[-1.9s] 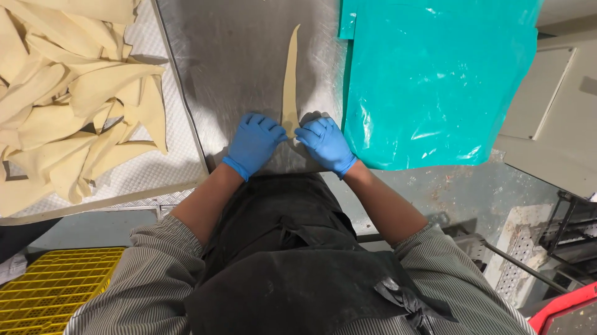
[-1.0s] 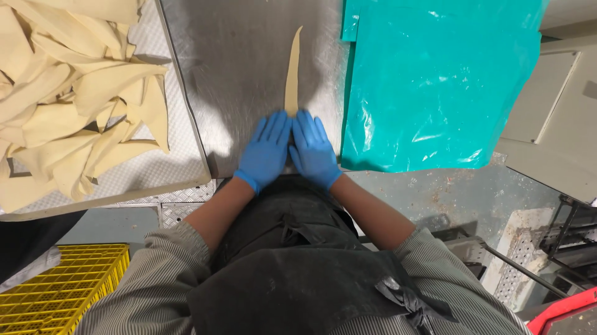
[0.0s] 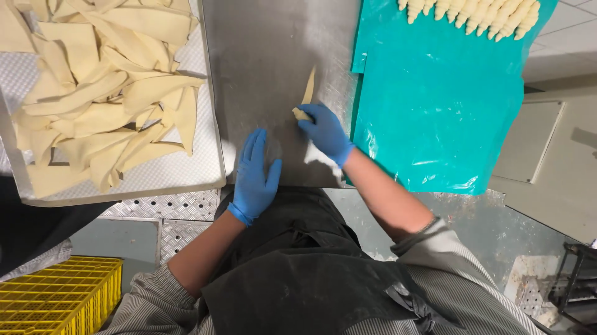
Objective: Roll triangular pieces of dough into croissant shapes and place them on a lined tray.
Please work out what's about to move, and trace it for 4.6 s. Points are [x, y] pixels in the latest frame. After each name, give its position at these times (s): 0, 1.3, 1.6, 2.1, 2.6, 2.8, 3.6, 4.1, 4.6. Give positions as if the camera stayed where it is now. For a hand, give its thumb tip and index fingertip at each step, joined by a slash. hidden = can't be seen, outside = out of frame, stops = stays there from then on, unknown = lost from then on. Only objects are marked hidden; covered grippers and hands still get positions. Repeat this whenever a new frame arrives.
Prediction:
triangular croissant dough piece: [304, 108] [366, 183] [367, 184] [360, 187] [363, 185] [358, 182] [361, 174] [391, 141] [439, 18]
left hand: [277, 162]/[261, 133] [321, 182]/[329, 173] [316, 178]/[321, 166] [333, 186]/[339, 174] [323, 179]/[329, 168] [330, 179]/[335, 170] [348, 173]/[353, 171] [345, 157]/[344, 136] [326, 153]/[323, 138]
right hand: [303, 121]/[303, 104] [388, 194]/[382, 167] [388, 196]/[382, 164] [372, 204]/[362, 170] [377, 198]/[371, 162] [366, 197]/[360, 163] [378, 180]/[368, 156] [413, 145]/[397, 122] [444, 18]/[458, 5]

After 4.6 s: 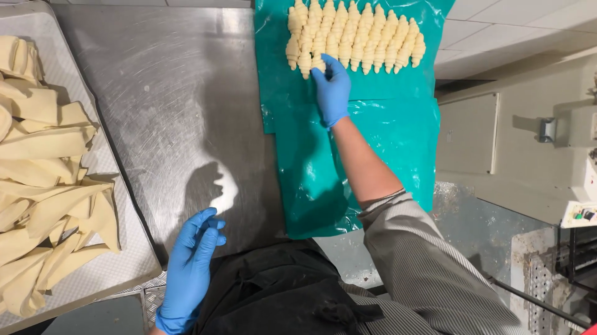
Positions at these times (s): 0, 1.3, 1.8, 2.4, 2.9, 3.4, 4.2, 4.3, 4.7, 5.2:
triangular croissant dough piece: [318, 63] [316, 50] [304, 66] stops
triangular croissant dough piece: hidden hidden hidden [58, 134] [57, 154] [1, 202] [154, 240] [158, 230] [139, 209] [176, 208]
triangular croissant dough piece: hidden hidden hidden hidden [17, 177] outside outside [81, 285] [189, 150] [153, 170]
left hand: [212, 232]/[214, 213] [309, 70]/[287, 42] [291, 78]/[264, 45] [50, 152]/[44, 128] [40, 171]/[44, 161] outside [152, 261]/[147, 254] [143, 246]/[144, 239] [118, 229]/[123, 226] [157, 238]/[163, 223]
right hand: [313, 68]/[322, 55] [311, 86]/[319, 56] [313, 89]/[327, 57] [302, 169]/[304, 152] [258, 204]/[257, 186] [180, 221]/[169, 198] [178, 250]/[177, 234] [193, 215]/[191, 207] [232, 122]/[229, 118] [183, 187]/[180, 184]

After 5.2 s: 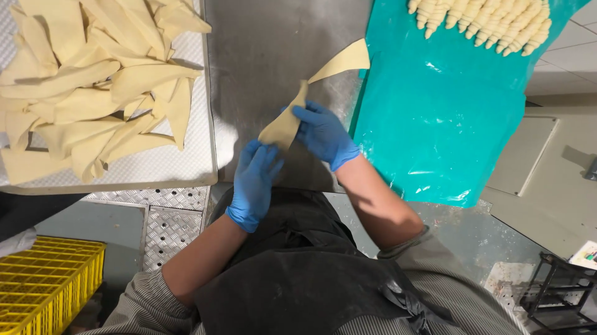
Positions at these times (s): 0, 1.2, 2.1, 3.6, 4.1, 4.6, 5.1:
triangular croissant dough piece: [283, 127] [289, 113] [286, 125] [285, 120] [287, 127] [285, 116] [282, 106]
left hand: [260, 150]/[264, 138] [307, 197]/[309, 161] [275, 169]/[280, 161] [274, 174]/[286, 152] [279, 187]/[286, 166] [281, 177]/[286, 151] [253, 167]/[241, 139]
right hand: [299, 106]/[289, 104] [286, 46]/[286, 42] [294, 169]/[294, 155] [299, 169]/[291, 151] [293, 188]/[293, 164] [289, 175]/[290, 148] [274, 155]/[274, 127]

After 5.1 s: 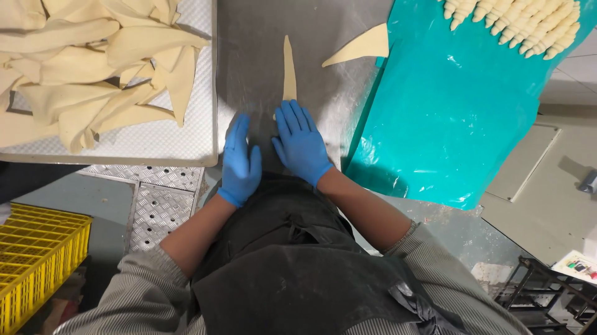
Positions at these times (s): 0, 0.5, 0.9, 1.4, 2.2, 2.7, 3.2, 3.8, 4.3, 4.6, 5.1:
triangular croissant dough piece: [289, 87] [289, 82] [307, 134] [347, 176] [339, 180] [349, 178] [344, 173] [391, 168] [482, 44] [481, 32] [478, 12]
left hand: [254, 150]/[243, 119] [259, 147]/[250, 118] [283, 145]/[290, 130] [296, 179]/[306, 163] [306, 181]/[315, 165] [303, 171]/[311, 161] [321, 173]/[327, 167] [380, 166]/[389, 161] [368, 145]/[368, 126] [355, 138]/[353, 120] [339, 136]/[336, 115]
right hand: [276, 139]/[279, 110] [291, 114]/[280, 97] [323, 132]/[315, 108] [362, 183]/[358, 152] [349, 193]/[341, 155] [358, 193]/[347, 156] [345, 186]/[338, 152] [409, 177]/[398, 148] [498, 43]/[500, 33] [477, 22]/outside [390, 47]/[391, 18]

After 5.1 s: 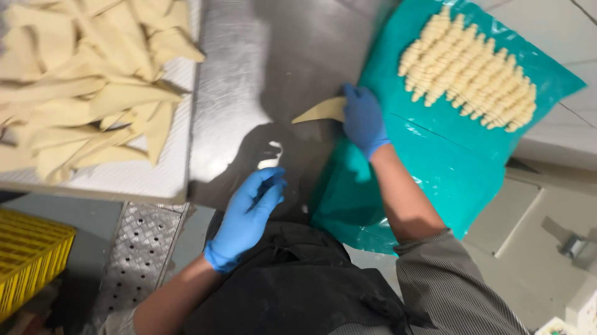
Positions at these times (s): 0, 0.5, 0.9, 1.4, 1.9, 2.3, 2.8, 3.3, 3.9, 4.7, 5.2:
triangular croissant dough piece: [327, 110] [281, 165] [258, 173] [250, 173] [245, 165] [248, 164] [259, 162] [267, 156] [280, 156] [271, 164] [275, 155]
triangular croissant dough piece: hidden [275, 165] [250, 174] [243, 175] [238, 165] [240, 161] [196, 153] [153, 130] stops
left hand: [276, 187]/[279, 168] [259, 185]/[261, 152] [234, 197]/[239, 158] [242, 215]/[236, 170] [231, 196]/[240, 173] [231, 190]/[233, 168] [163, 149]/[173, 141] [232, 164]/[262, 175] [249, 183]/[250, 172] [269, 224]/[281, 192] [270, 229]/[283, 190]
right hand: [346, 109]/[347, 86] [287, 173]/[285, 153] [257, 200]/[261, 171] [255, 196]/[253, 176] [244, 197]/[248, 172] [261, 182]/[252, 172] [276, 167]/[271, 158] [258, 187]/[254, 173] [282, 153]/[280, 145] [265, 161]/[263, 155] [274, 139]/[271, 134]

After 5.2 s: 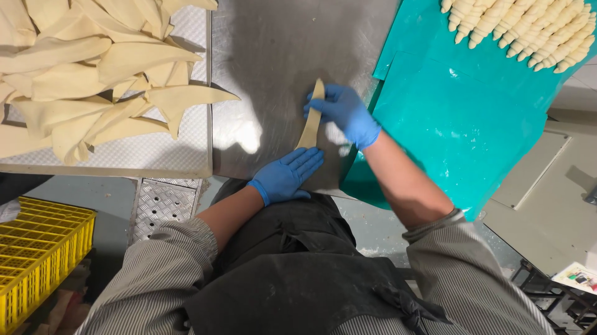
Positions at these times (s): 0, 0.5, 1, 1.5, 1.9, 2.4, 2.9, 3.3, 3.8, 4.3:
triangular croissant dough piece: [312, 121] [310, 111] [315, 123] [313, 123] [312, 121] [314, 115] [314, 107] [315, 90] [311, 166] [354, 199]
left hand: [310, 198]/[321, 158] [312, 198]/[324, 160] [293, 161]/[296, 157] [299, 157]/[297, 151] [294, 186]/[303, 163] [297, 172]/[307, 148] [273, 167]/[264, 137] [276, 168]/[263, 136] [281, 170]/[290, 158] [285, 197]/[294, 181]
right hand: [314, 102]/[309, 98] [323, 29]/[321, 24] [318, 165]/[317, 153] [318, 164]/[315, 151] [309, 181]/[313, 160] [305, 174]/[312, 149] [299, 163]/[307, 134] [311, 125]/[309, 101] [325, 168]/[311, 151] [370, 210]/[360, 174]

